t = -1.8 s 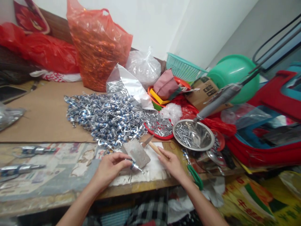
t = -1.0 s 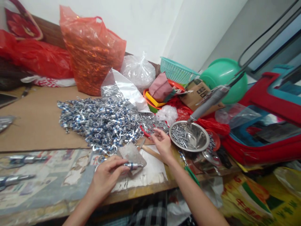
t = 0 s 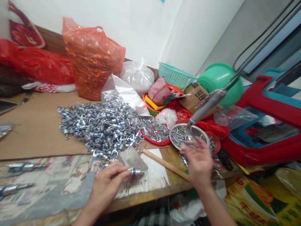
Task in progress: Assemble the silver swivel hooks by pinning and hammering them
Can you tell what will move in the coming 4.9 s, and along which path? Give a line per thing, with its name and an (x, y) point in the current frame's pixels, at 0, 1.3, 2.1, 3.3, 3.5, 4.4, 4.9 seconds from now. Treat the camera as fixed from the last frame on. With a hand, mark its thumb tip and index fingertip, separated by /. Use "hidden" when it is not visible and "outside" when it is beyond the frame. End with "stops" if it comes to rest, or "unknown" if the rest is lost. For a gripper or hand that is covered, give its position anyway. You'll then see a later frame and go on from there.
silver and blue swivel hook: (134, 171) (131, 173) (130, 179) (129, 176) stops
left hand: (130, 170)/(133, 172) (130, 170)/(131, 173) (128, 175)/(130, 182) (129, 171)/(120, 150) stops
right hand: (189, 148)/(198, 139) (141, 176)/(132, 176) (141, 184)/(131, 185) (158, 135)/(155, 134) (150, 142)/(146, 141) (126, 166)/(124, 169) (124, 166)/(122, 168)

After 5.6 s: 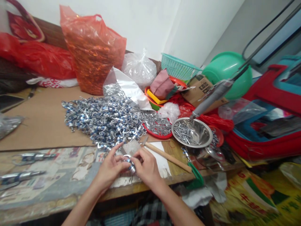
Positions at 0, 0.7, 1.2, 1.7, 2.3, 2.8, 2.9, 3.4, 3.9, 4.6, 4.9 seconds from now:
wooden-handled hammer: (166, 156) (169, 158) (166, 174) (163, 178) (164, 158) stops
silver and blue swivel hook: (131, 166) (133, 167) (132, 168) (131, 168) (134, 167) (136, 163) (136, 163) (135, 161) (133, 161) (130, 165) (130, 163)
left hand: (132, 161)/(124, 143) (132, 162)/(123, 143) (132, 161)/(123, 143) (131, 162)/(122, 143) (131, 163)/(131, 162) (132, 162)/(134, 162) (132, 163)/(134, 162) (133, 163)/(133, 153) (133, 163)/(136, 160) (129, 160)/(131, 163) (131, 165)/(126, 151)
right hand: (134, 157)/(134, 159) (160, 156)/(158, 150) (162, 172)/(152, 159) (161, 176)/(151, 162) (156, 149)/(153, 145) (156, 126)/(156, 124) (157, 126)/(156, 125) (140, 157)/(135, 150) (139, 159)/(136, 149) (136, 167)/(131, 164) (132, 171)/(130, 165)

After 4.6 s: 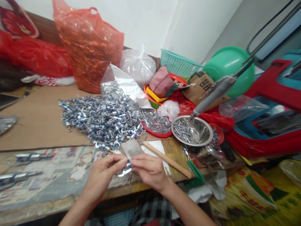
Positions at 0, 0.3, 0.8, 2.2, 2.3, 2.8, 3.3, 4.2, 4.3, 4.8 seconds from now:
left hand: (127, 160)/(129, 163) (129, 165)/(124, 151) (130, 160)/(124, 143) stops
right hand: (134, 167)/(128, 164) (130, 171)/(128, 164) (156, 128)/(156, 126) (160, 127)/(161, 124) (161, 126)/(161, 125) (150, 133)/(147, 131) (132, 160)/(125, 159) (127, 167)/(132, 170) (127, 168)/(131, 171) (147, 157)/(141, 151)

